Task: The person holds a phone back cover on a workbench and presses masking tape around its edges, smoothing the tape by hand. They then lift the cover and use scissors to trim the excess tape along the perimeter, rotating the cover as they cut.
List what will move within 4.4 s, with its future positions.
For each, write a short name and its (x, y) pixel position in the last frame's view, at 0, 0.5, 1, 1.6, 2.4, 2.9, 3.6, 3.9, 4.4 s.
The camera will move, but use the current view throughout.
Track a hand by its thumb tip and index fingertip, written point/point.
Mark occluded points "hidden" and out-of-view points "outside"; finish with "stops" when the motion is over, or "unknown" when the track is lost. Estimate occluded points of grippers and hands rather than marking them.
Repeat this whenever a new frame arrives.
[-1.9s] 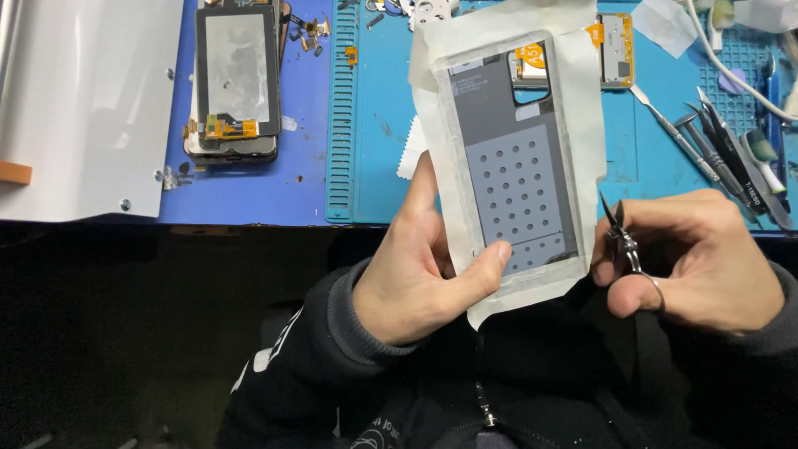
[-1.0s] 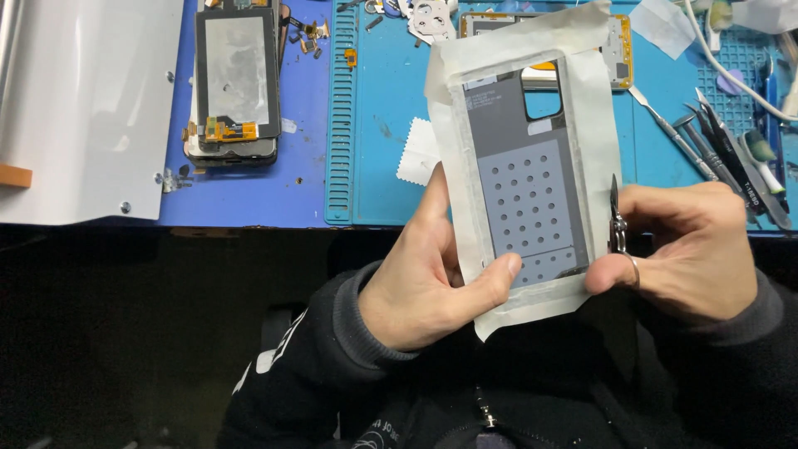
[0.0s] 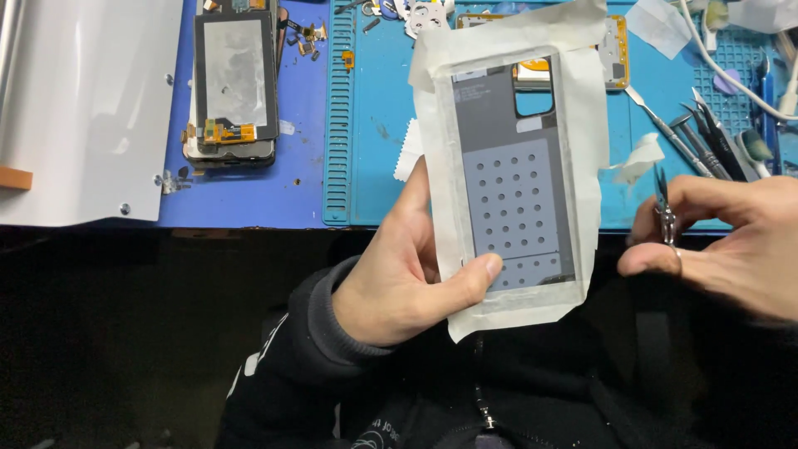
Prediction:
phone back cover edged with masking tape: (511, 175) (523, 178) (513, 165) (532, 177) (539, 185) (540, 186) (514, 169) (527, 177) (538, 184)
small metal scissors: (667, 220) (725, 186) (748, 266) (635, 252) (628, 213) (645, 212) (757, 153) (706, 231) (674, 227)
strip of masking tape: (638, 160) (636, 177) hidden hidden hidden hidden hidden hidden hidden
left hand: (489, 268)/(465, 140) (500, 273)/(477, 150) (501, 259)/(471, 147) (511, 273)/(481, 160) (521, 278)/(493, 155) (513, 280)/(490, 159) (498, 257)/(470, 138) (503, 268)/(479, 149) (506, 277)/(484, 151)
right hand: (629, 273)/(642, 230) (667, 229)/(654, 186) (779, 304)/(746, 252) (639, 308)/(613, 262) (599, 260)/(590, 196) (606, 261)/(646, 225) (679, 168)/(691, 151) (694, 285)/(654, 237) (683, 275)/(622, 225)

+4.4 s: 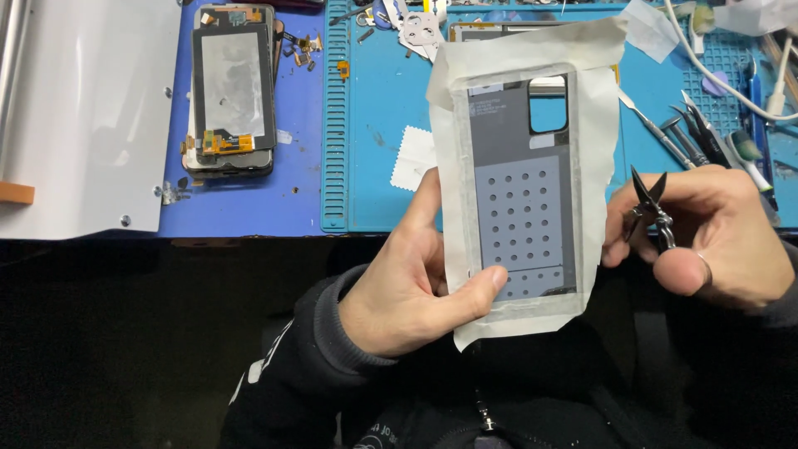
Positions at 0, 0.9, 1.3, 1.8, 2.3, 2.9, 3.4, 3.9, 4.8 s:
phone back cover edged with masking tape: (521, 188) (531, 199) (537, 201) (489, 161) (445, 143) stops
small metal scissors: (662, 226) (632, 192) (642, 200) (691, 157) (700, 178) (628, 348) (651, 176) (716, 134) (629, 160)
strip of masking tape: hidden hidden hidden (679, 119) (653, 143) (531, 318) (432, 338) (335, 337) hidden
left hand: (495, 280)/(471, 158) (503, 280)/(486, 164) (505, 283)/(494, 167) (480, 248)/(447, 132) (456, 219)/(349, 100) (545, 342)/(560, 285) (465, 319)/(528, 275) (354, 362)/(380, 353) (381, 365)/(419, 344)
right hand: (671, 273)/(613, 227) (591, 242)/(632, 215) (607, 249)/(632, 206) (637, 188)/(656, 170) (639, 219)/(654, 193) (625, 378)/(611, 325) (615, 195)/(639, 140) (672, 153)/outside (646, 153)/(659, 96)

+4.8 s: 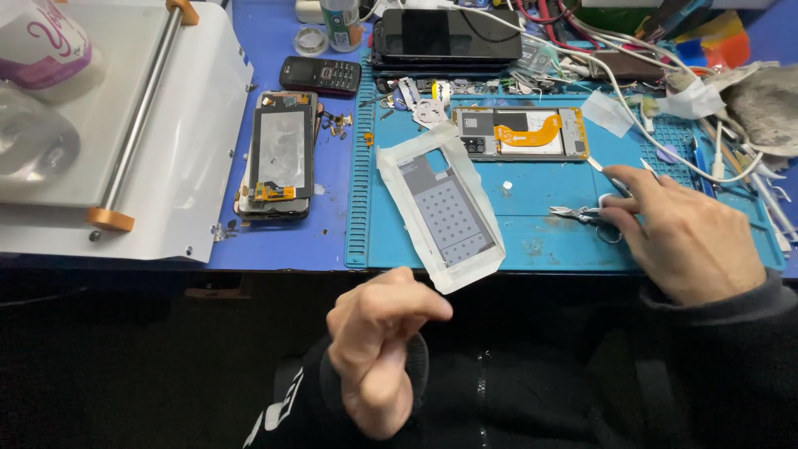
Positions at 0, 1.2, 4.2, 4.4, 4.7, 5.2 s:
phone back cover edged with masking tape: (443, 208) (443, 208) (443, 208) (443, 208) (418, 171) (382, 203)
left hand: (399, 344)/(426, 321) (516, 308)/(523, 275) (348, 223)/(370, 246) (378, 212)/(425, 244) (413, 240)/(436, 257) (376, 303)/(396, 299)
right hand: (604, 214)/(607, 173) (537, 296)/(539, 288) outside (712, 421)/(709, 428) (605, 362)/(598, 350) (472, 217)/(464, 188)

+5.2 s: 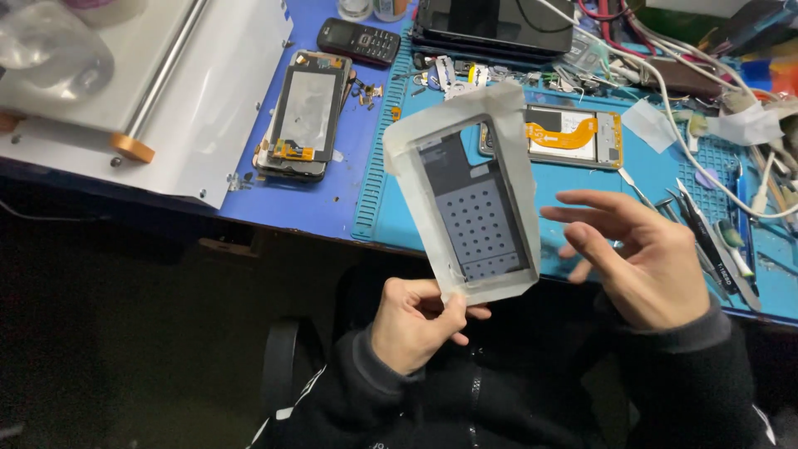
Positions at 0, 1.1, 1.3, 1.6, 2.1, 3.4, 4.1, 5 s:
phone back cover edged with masking tape: (469, 200) (534, 259) (522, 265) (505, 267) (503, 265) (506, 275) stops
small metal scissors: (637, 231) (637, 231) (637, 231) (637, 231) (617, 228) (612, 293) (606, 304) (608, 300)
left hand: (465, 298)/(481, 295) (528, 226)/(533, 178) (508, 205)/(527, 190) (486, 197)/(514, 190) (483, 196)/(512, 187) (489, 208)/(517, 197) (489, 210)/(516, 205) (486, 209)/(514, 204)
right hand: (577, 233)/(566, 201) (571, 272)/(568, 236) (563, 278)/(556, 239) (637, 223)/(649, 197) (643, 240)/(627, 219) (588, 308)/(591, 286) (581, 316)/(587, 293) (577, 316)/(591, 300)

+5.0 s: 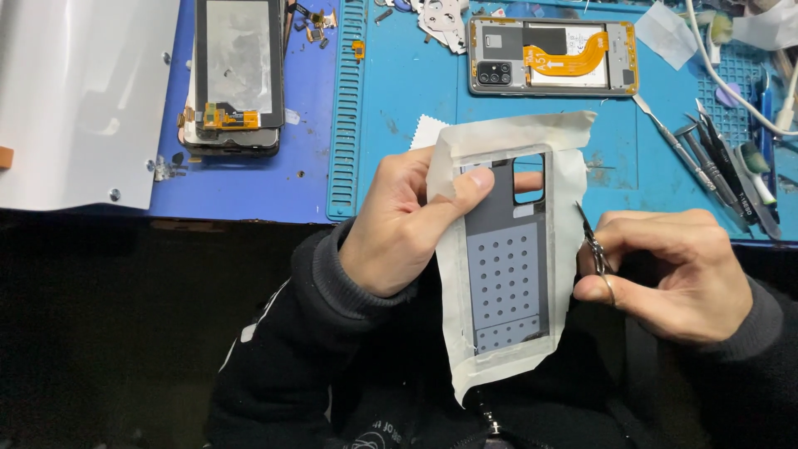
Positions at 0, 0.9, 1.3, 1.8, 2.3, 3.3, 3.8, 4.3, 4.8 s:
phone back cover edged with masking tape: (506, 256) (495, 244) (499, 256) (501, 259) (507, 269) (502, 269) (494, 257) (502, 266) (508, 271)
small metal scissors: (597, 252) (616, 262) (653, 270) (626, 266) (606, 256) (615, 264) (656, 281) (617, 254) (601, 239)
left hand: (483, 175)/(516, 162) (468, 174)/(507, 154) (480, 182)/(514, 161) (487, 183)/(523, 161) (487, 187)/(528, 158) (485, 189)/(525, 171) (479, 187)/(518, 163) (492, 196)/(525, 176) (489, 191)/(532, 171)
right hand: (581, 290)/(597, 269) (608, 302)/(608, 271) (656, 312)/(628, 285) (618, 306)/(602, 277) (591, 293)/(602, 249) (597, 303)/(606, 265) (655, 326)/(632, 292) (607, 300)/(606, 275) (591, 280)/(592, 234)

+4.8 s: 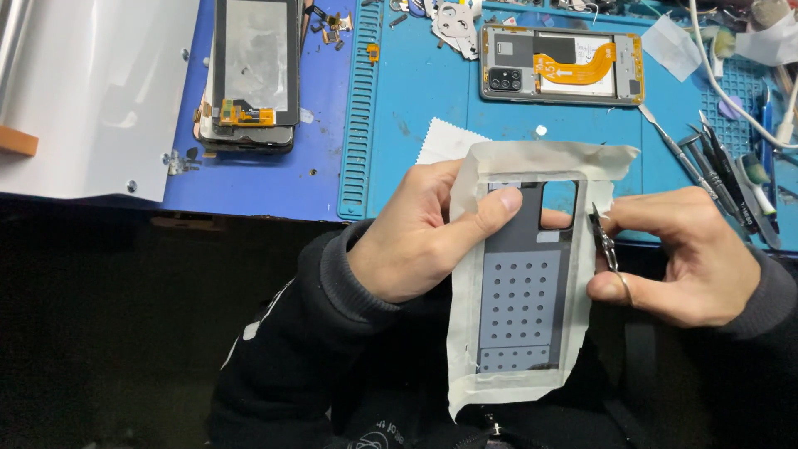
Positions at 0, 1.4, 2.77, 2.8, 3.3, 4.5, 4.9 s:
phone back cover edged with masking tape: (524, 276) (531, 274) (523, 275) (524, 275) (534, 287) (549, 283) (551, 282)
small metal scissors: (607, 248) (624, 253) (666, 269) (661, 265) (626, 257) (631, 240) (629, 237)
left hand: (509, 197)/(549, 178) (516, 201)/(549, 193) (518, 211)/(550, 189) (520, 210)/(552, 187) (529, 213)/(565, 195) stops
right hand: (598, 288)/(600, 242) (608, 295)/(610, 242) (680, 319)/(642, 289) (676, 315)/(643, 285) (621, 296)/(609, 240) (610, 286)/(618, 240) (607, 279)/(615, 241)

